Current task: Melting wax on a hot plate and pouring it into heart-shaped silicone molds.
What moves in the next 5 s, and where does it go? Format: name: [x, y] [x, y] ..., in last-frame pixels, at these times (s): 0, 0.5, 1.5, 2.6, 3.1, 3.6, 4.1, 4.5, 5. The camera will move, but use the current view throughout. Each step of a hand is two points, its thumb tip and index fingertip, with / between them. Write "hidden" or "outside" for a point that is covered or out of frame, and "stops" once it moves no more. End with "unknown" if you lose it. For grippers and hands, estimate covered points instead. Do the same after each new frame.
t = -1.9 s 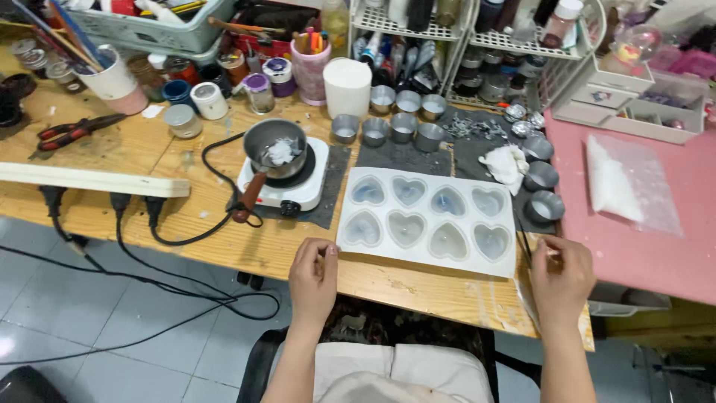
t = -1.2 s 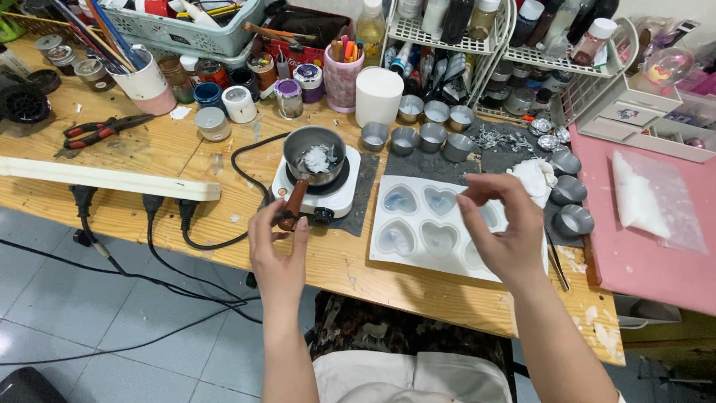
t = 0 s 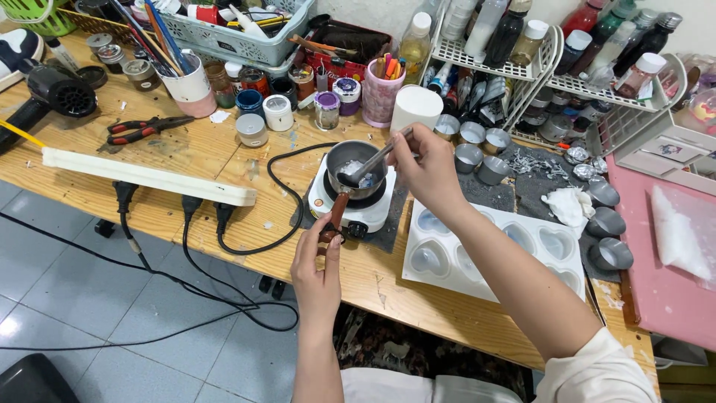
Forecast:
metal stirring spoon: [370, 163] [382, 165] [380, 167] [366, 170] [370, 168] [370, 162] [388, 171] stops
left hand: [338, 238]/[330, 215] [336, 233]/[329, 214] [334, 224]/[325, 204] [337, 221]/[326, 201] [337, 221]/[327, 200] [335, 219]/[326, 200] [331, 212]/[329, 215] [335, 221]/[335, 235] [333, 222]/[330, 223]
right hand: [392, 139]/[393, 148] [402, 141]/[408, 143] [393, 163]/[396, 160] [375, 159]/[373, 151] [380, 163]/[380, 154] [380, 154]/[379, 148] [408, 141]/[406, 148] [410, 149]/[417, 163] [418, 154]/[429, 162]

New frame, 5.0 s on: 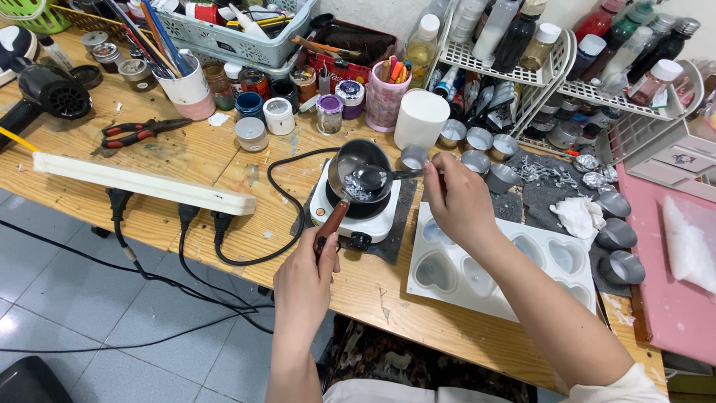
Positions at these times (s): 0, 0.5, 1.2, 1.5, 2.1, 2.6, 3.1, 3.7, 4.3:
right hand: [424, 168]/[435, 175] [425, 163]/[424, 181] [437, 154]/[431, 168] [427, 163]/[436, 166] [420, 162]/[418, 180] [426, 154]/[424, 165] [413, 182]/[427, 185] [411, 186]/[423, 182] [415, 175]/[430, 177]

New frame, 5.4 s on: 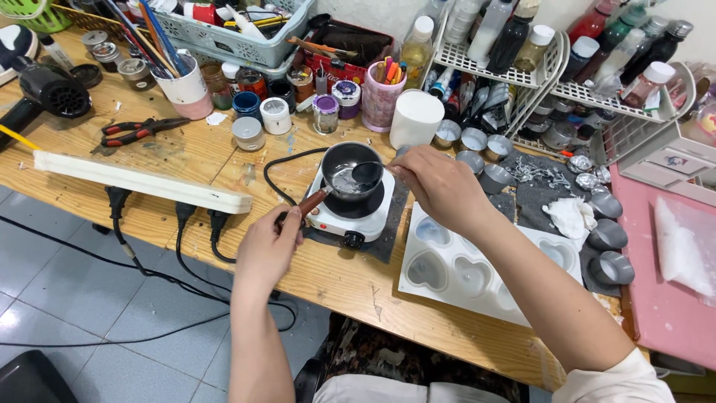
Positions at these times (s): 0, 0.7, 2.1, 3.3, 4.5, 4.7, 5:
left hand: [297, 211]/[303, 230] [307, 184]/[292, 204] [302, 194]/[292, 209] [307, 185]/[298, 207] stops
right hand: [395, 173]/[395, 168] [406, 162]/[403, 156] [391, 175]/[399, 173] [403, 158]/[402, 158] [388, 157]/[390, 155] [391, 157]/[389, 161] [384, 157]/[384, 161]

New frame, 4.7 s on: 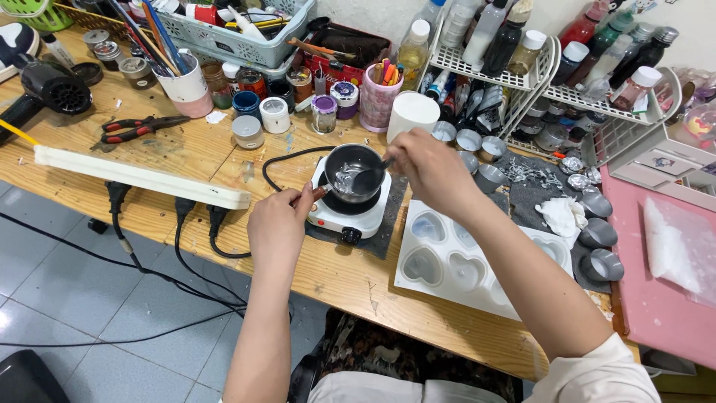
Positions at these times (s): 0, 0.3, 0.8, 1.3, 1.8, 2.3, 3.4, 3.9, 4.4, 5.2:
metal stirring spoon: [378, 170] [371, 169] [374, 164] [371, 175] [365, 178] [367, 171] [377, 157] [381, 166] [380, 177] [378, 176]
left hand: [311, 186]/[302, 203] [312, 184]/[305, 205] [313, 183]/[306, 206] [313, 185]/[305, 207] [314, 185]/[305, 205] [314, 185]/[306, 207] [314, 190]/[306, 212] [314, 202]/[304, 219] stops
right hand: [390, 157]/[388, 160] [383, 157]/[383, 161] [385, 162]/[386, 158] [392, 159]/[388, 161] [379, 174]/[383, 171] [374, 167]/[374, 166] [393, 158]/[396, 158] [400, 168]/[405, 168] [393, 180]/[402, 180] [387, 186]/[394, 181]

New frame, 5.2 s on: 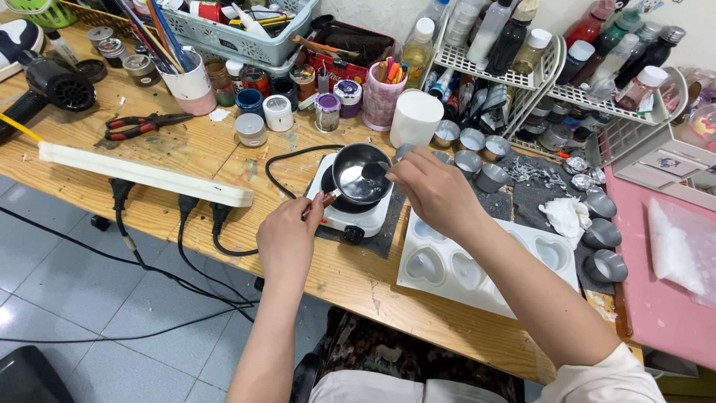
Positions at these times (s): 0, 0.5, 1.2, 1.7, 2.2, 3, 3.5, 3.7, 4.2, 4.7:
right hand: [391, 182]/[398, 176] [392, 189]/[391, 181] [392, 190]/[386, 185] [387, 161]/[389, 155] [384, 171]/[391, 169] [392, 168]/[393, 166] [392, 169]/[396, 167] [393, 170]/[394, 166] [394, 170]/[395, 167] [396, 177]/[399, 175]

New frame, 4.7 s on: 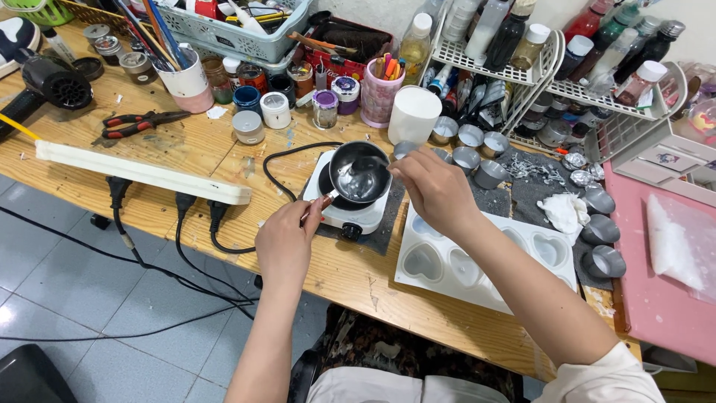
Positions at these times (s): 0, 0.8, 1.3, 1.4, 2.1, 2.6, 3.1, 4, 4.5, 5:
metal stirring spoon: [379, 167] [376, 179] [376, 168] [380, 167] [361, 154] [382, 163] [383, 178] [367, 180] [364, 187] [362, 187]
left hand: [321, 204]/[309, 217] [323, 202]/[308, 218] [320, 197]/[304, 216] [319, 197]/[304, 214] [318, 181]/[304, 200] [320, 201]/[309, 210] [318, 205]/[309, 211] [322, 200]/[310, 219] [320, 197]/[306, 215] [319, 195]/[307, 210]
right hand: [395, 173]/[397, 171] [393, 180]/[393, 177] [389, 173]/[387, 169] [392, 169]/[395, 166] [371, 159]/[376, 156] [396, 170]/[397, 167] [395, 189]/[397, 183] [389, 182]/[383, 182] [383, 193]/[381, 192] [380, 202]/[379, 198]

